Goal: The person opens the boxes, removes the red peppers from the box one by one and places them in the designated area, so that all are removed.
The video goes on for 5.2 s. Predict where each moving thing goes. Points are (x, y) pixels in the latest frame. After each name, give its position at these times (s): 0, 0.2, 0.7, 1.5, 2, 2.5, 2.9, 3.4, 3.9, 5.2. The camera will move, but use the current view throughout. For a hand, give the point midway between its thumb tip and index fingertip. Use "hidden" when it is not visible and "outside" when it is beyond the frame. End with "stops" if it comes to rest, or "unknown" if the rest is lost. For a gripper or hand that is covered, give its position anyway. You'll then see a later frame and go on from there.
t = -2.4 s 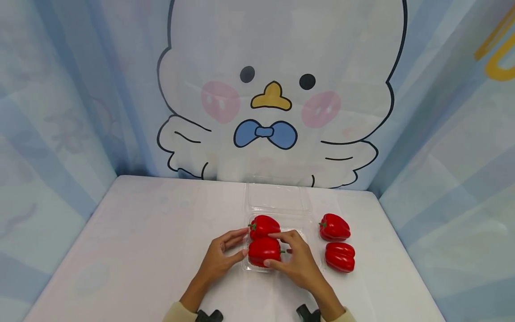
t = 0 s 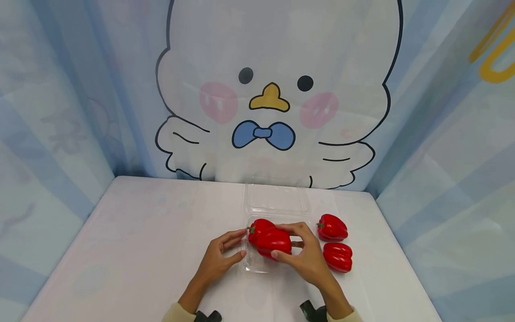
red bell pepper: (274, 243) (279, 240) (293, 236) (312, 232) (324, 231) (335, 230) (341, 230) (349, 229) (352, 229) (364, 232)
right hand: (276, 238) (281, 235) (295, 232) (314, 229) (325, 226) (336, 226) (343, 226) (350, 224) (353, 224) (366, 227)

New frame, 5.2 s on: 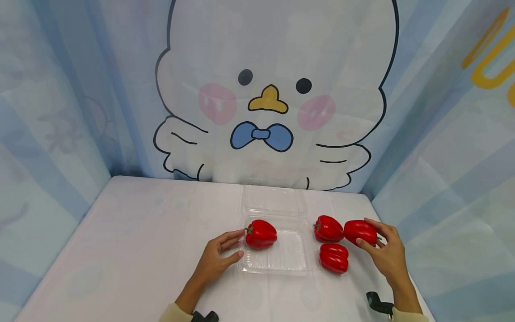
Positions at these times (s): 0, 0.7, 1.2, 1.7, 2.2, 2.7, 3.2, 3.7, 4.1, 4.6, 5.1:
right hand: (362, 228) (364, 229) (363, 229) (363, 228) (367, 229) (365, 219) (354, 215) (335, 214) (318, 216) (300, 218) (285, 221)

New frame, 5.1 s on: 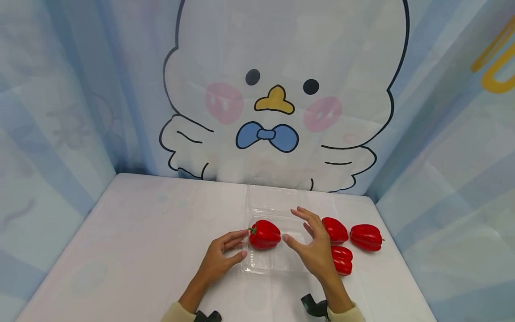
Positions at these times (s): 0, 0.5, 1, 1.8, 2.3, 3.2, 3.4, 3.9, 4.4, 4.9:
red bell pepper: (265, 234) (265, 234) (265, 234) (264, 233) (265, 231) (278, 227) (280, 227) (286, 227) (294, 228) (300, 227)
right hand: (289, 222) (278, 224) (270, 226) (265, 231) (267, 228) (281, 225) (282, 224) (288, 224) (296, 225) (304, 223)

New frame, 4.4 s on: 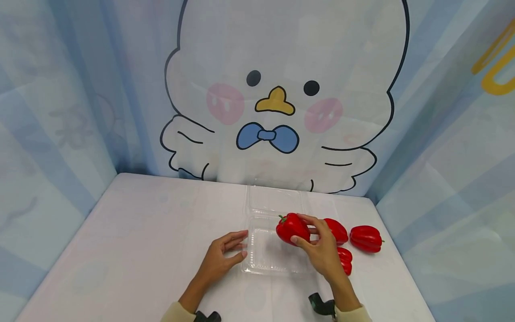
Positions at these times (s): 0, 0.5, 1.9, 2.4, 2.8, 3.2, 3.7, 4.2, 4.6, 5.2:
red bell pepper: (294, 229) (300, 228) (321, 230) (329, 232) (335, 233) (341, 233) (348, 236) (360, 240) (367, 244) (372, 253)
right hand: (296, 226) (304, 224) (326, 224) (334, 225) (340, 227) (346, 228) (354, 230) (365, 234) (372, 238) (379, 247)

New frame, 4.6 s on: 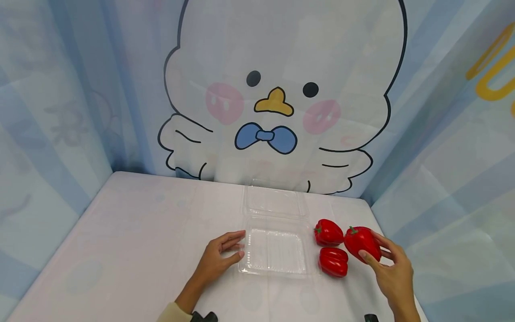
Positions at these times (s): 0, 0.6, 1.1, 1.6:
red bell pepper: (363, 244) (368, 253) (368, 258) (366, 263)
right hand: (368, 239) (374, 248) (372, 254) (369, 257)

